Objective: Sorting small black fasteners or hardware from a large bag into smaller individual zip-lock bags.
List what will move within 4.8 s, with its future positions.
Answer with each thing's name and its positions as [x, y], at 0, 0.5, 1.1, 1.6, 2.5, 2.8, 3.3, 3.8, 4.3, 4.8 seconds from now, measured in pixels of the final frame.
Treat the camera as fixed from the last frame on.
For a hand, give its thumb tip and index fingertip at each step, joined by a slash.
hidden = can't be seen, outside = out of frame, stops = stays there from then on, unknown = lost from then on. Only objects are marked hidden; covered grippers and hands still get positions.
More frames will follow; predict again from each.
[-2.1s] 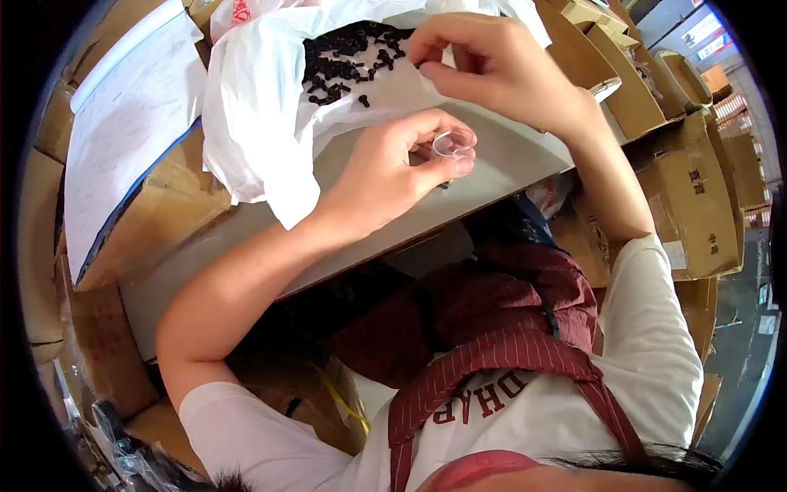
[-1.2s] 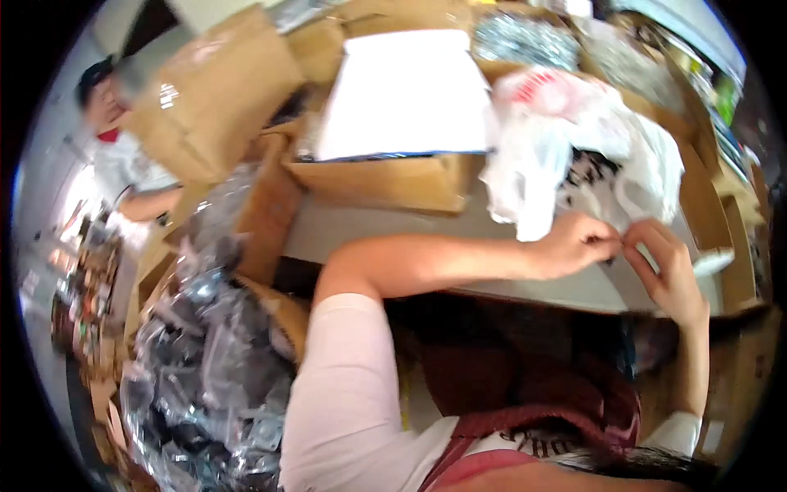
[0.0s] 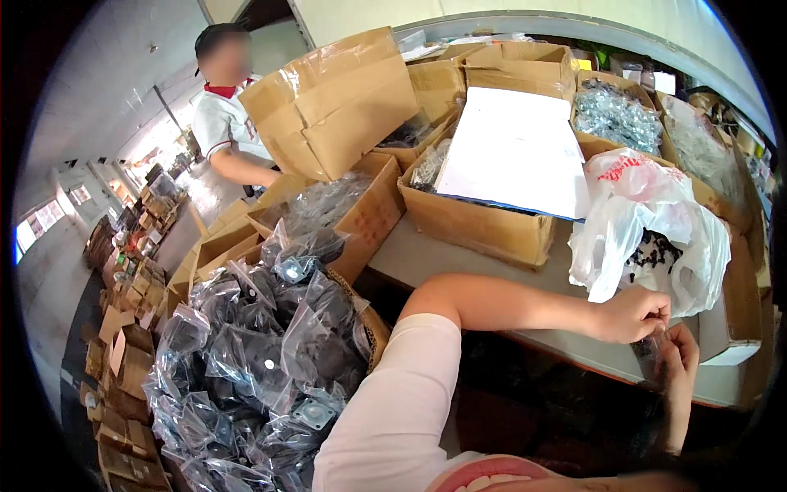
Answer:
small clear zip-lock bag: hidden hidden hidden hidden [740, 307] [737, 297] [652, 357] [656, 358] [642, 373] [633, 377]
left hand: [657, 328]/[656, 323] [659, 329]/[656, 324] [652, 328]/[654, 331] [652, 329]/[652, 328] [650, 333]/[652, 334] [648, 336]/[652, 330] [653, 347]/[659, 346] [647, 356]/[655, 349] [645, 359]/[655, 364] [645, 361]/[637, 352]
right hand: [664, 339]/[663, 346] [662, 333]/[661, 336] [658, 350]/[653, 359] unknown

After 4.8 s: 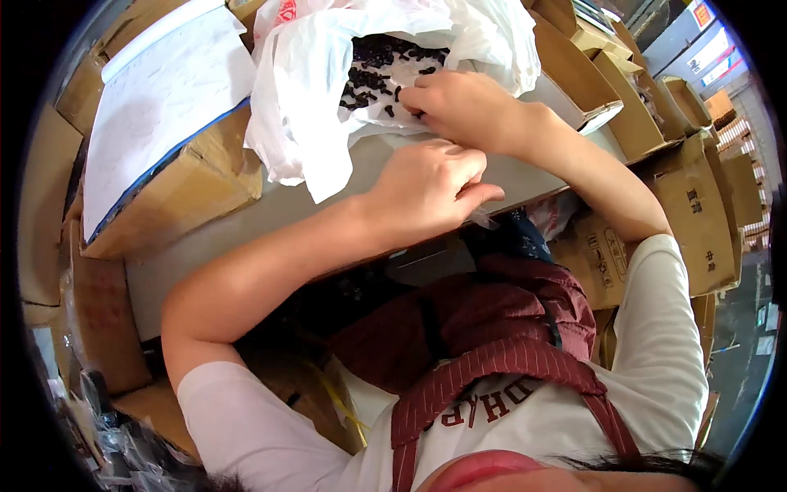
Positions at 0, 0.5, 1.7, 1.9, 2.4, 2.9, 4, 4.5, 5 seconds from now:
small clear zip-lock bag: [482, 216] [477, 177] [473, 163] [471, 161] [464, 156] [457, 154] [457, 168] [450, 156] [458, 160]
small black screw: hidden [443, 80] [414, 93] [420, 89] [475, 150] hidden hidden hidden hidden
left hand: [484, 190]/[464, 188] [480, 173]/[464, 166] [471, 172]/[467, 156] [469, 170]/[464, 153] [470, 165]/[457, 149] [474, 179]/[467, 153] [490, 194]/[454, 179] [491, 179]/[456, 179] [494, 182]/[454, 177]
right hand: [431, 113]/[422, 107] [453, 89]/[441, 72] [423, 93]/[416, 87] [430, 93]/[421, 81] [500, 148]/[491, 124] [492, 125]/[479, 127] [421, 100]/[411, 86] [467, 104]/[452, 85] [400, 88]/[400, 78]

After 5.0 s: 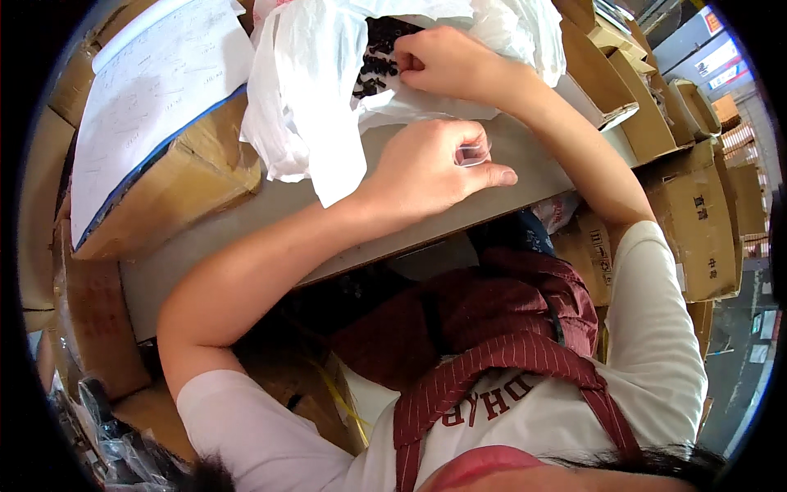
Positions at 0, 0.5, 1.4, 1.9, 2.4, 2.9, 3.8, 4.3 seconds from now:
small clear zip-lock bag: [472, 154] [471, 155] [470, 146] [483, 154] [485, 195] [577, 151] hidden hidden
left hand: [509, 179]/[467, 171] [510, 178]/[470, 172] [496, 172]/[481, 148] [471, 127]/[469, 135] [474, 165]/[467, 170] [479, 157]/[475, 159] [498, 175]/[502, 171] [496, 169]/[501, 166]
right hand: [411, 75]/[410, 64] [397, 72]/[405, 61] [506, 148]/[502, 141] [501, 142]/[499, 113] [491, 185]/[494, 178] [600, 139]/[593, 144] [550, 41]/[544, 32] [531, 64]/[515, 42]

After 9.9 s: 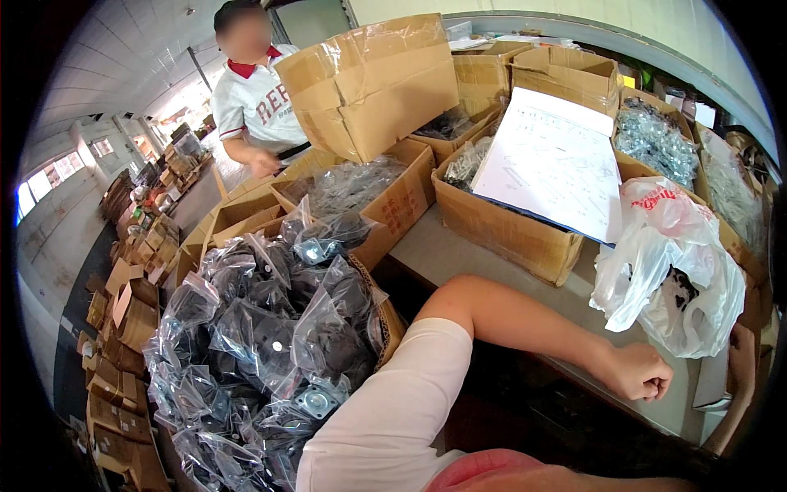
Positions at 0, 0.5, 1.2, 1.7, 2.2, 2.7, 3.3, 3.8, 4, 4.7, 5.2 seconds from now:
small clear zip-lock bag: hidden hidden hidden hidden [741, 343] [726, 373] [693, 382] [700, 373] [739, 351] [633, 408] [639, 392]
left hand: [649, 392]/[651, 396] [650, 391]/[652, 396] [651, 390]/[653, 394] [650, 397]/[654, 399] [648, 385]/[650, 388] [643, 382]/[656, 378] [667, 392]/[681, 362] [665, 369]/[665, 365] [661, 366]/[664, 367] [647, 394]/[639, 388] [650, 383]/[654, 382]
right hand: [728, 342]/[731, 330] [729, 344]/[732, 328] [728, 340]/[730, 327] [738, 336]/[738, 322] [752, 340]/[750, 340] [739, 368]/[730, 375] [718, 363]/[715, 352] [714, 361]/[723, 348] [755, 340]/[760, 334] [700, 380]/[701, 366] [680, 299]/[678, 288]

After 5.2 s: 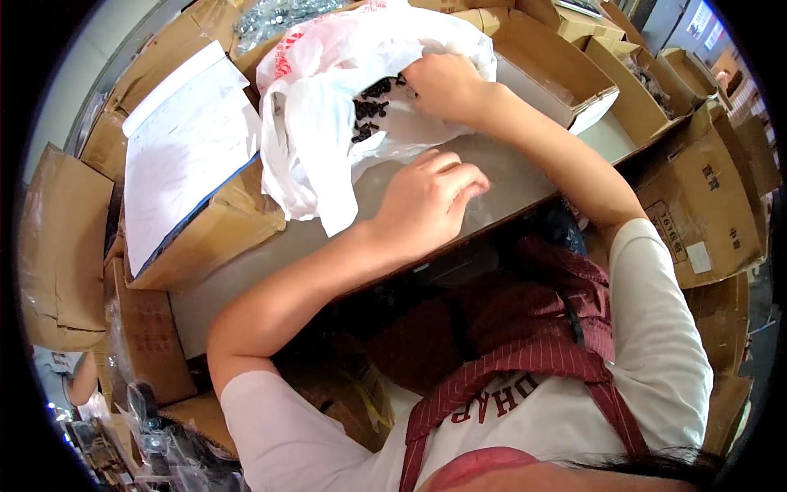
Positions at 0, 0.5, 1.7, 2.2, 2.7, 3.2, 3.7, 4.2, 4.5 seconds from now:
small clear zip-lock bag: [475, 207] [463, 189] [462, 165] [464, 170] [464, 168] [467, 171] [469, 172] [464, 166] [463, 167]
small black screw: hidden hidden hidden hidden hidden hidden [397, 118] [463, 152] hidden
left hand: [478, 188]/[479, 183] [489, 201]/[460, 181] [486, 181]/[469, 169] stops
right hand: [428, 92]/[418, 86] [439, 107]/[420, 99] [459, 101]/[438, 91] [433, 106]/[428, 98] [476, 141]/[459, 134] [386, 111]/[397, 99] [414, 120]/[406, 113] [475, 148]/[463, 140] [438, 115]/[427, 102]

